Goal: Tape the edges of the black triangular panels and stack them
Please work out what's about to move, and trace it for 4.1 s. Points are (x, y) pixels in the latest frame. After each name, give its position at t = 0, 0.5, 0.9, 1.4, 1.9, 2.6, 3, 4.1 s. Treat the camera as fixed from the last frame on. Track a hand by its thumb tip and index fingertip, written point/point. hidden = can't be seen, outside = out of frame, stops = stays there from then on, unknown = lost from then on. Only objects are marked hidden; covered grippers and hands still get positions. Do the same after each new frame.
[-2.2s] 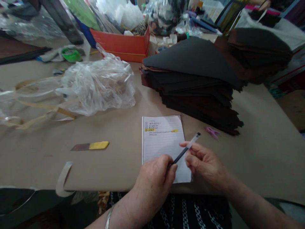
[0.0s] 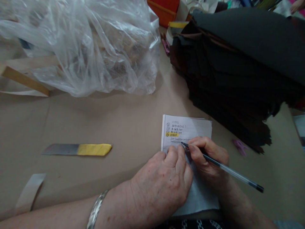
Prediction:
black and clear pen: (222, 167) (223, 167) (226, 165) (224, 164) (226, 163) (225, 164) (229, 166) (230, 165)

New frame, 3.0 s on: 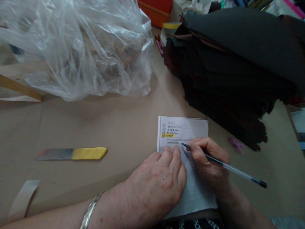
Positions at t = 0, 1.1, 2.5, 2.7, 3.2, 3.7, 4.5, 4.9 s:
black and clear pen: (224, 165) (224, 164) outside (248, 201) (209, 167) (208, 164) (207, 163) (211, 173)
pink clothespin: (236, 145) (236, 145) (236, 145) (236, 145) (236, 145) (237, 147) (239, 149) (238, 163)
left hand: (177, 175)/(181, 165) (175, 175)/(180, 165) outside (221, 222)/(223, 214) (215, 210)/(216, 182) (221, 213)/(210, 184) (209, 198)/(209, 178) (206, 202)/(207, 190)
right hand: (192, 148)/(192, 153) (191, 146)/(191, 152) outside (239, 214)/(225, 211) (214, 173)/(217, 177) unknown

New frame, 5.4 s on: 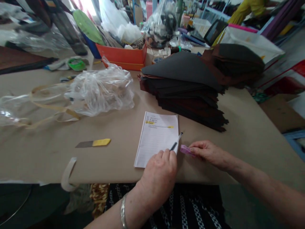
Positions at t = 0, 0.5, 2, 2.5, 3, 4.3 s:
white lined notepad: (157, 141) (157, 141) (135, 59) (128, 40) (128, 44) (128, 44)
black and clear pen: (175, 145) (174, 146) (142, 55) hidden hidden hidden
pink clothespin: (186, 150) (178, 147) (141, 28) hidden hidden hidden
left hand: (168, 165)/(174, 164) (169, 165)/(174, 160) (107, 116)/(127, 110) unknown
right hand: (187, 149)/(194, 158) (178, 142)/(181, 151) (141, 62)/(139, 59) (124, 21)/(124, 25) (152, 42)/(153, 43) (185, 148)/(179, 143)

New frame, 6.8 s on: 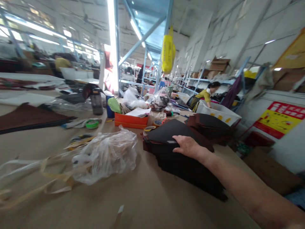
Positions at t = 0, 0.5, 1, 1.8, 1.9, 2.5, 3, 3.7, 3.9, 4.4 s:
yellow-handled knife: (173, 142) (177, 167) (185, 208) outside outside outside outside outside outside outside
black triangular panel: (172, 132) (175, 130) (178, 169) (182, 207) stops
right hand: (173, 149)/(172, 138) (180, 136)/(178, 138) (191, 203)/(180, 200) outside outside outside outside outside outside outside

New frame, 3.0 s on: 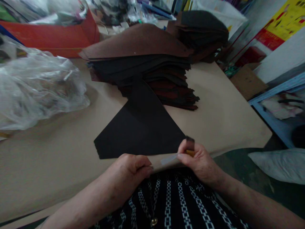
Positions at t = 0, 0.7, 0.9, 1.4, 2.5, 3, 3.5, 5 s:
yellow-handled knife: (190, 147) (201, 147) (202, 148) (197, 146) (182, 149) (183, 149) (184, 148) (188, 146)
long tan-backed tape strip: (164, 163) (164, 151) (164, 151) (164, 151) (144, 157) (159, 154) (139, 156) (102, 161)
tan backing paper: hidden hidden hidden hidden (138, 154) (155, 150) hidden (74, 160)
left hand: (150, 170)/(145, 181) (137, 152)/(128, 162) (137, 150)/(128, 161) (136, 151)/(129, 160) (114, 161)/(119, 157) (152, 155)/(154, 144) unknown
right hand: (179, 156)/(183, 160) (196, 148)/(196, 152) (196, 148)/(196, 152) (195, 149)/(198, 150) (174, 151)/(173, 154) (174, 150)/(173, 154) (175, 151)/(174, 155) (178, 152)/(178, 152)

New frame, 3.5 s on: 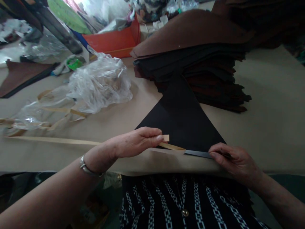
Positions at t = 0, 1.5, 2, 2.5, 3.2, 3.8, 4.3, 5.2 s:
yellow-handled knife: (225, 155) (230, 153) (233, 154) (219, 154) (200, 155) (142, 154) (143, 142) (143, 156)
long tan-backed tape strip: (172, 150) (141, 147) (132, 146) (133, 143) (126, 144) (110, 142) (87, 143) (84, 147)
tan backing paper: hidden (123, 141) (106, 141) hidden hidden hidden (64, 145) (64, 145)
right hand: (212, 154)/(210, 158) (215, 156)/(213, 156) (218, 157)/(217, 154) unknown

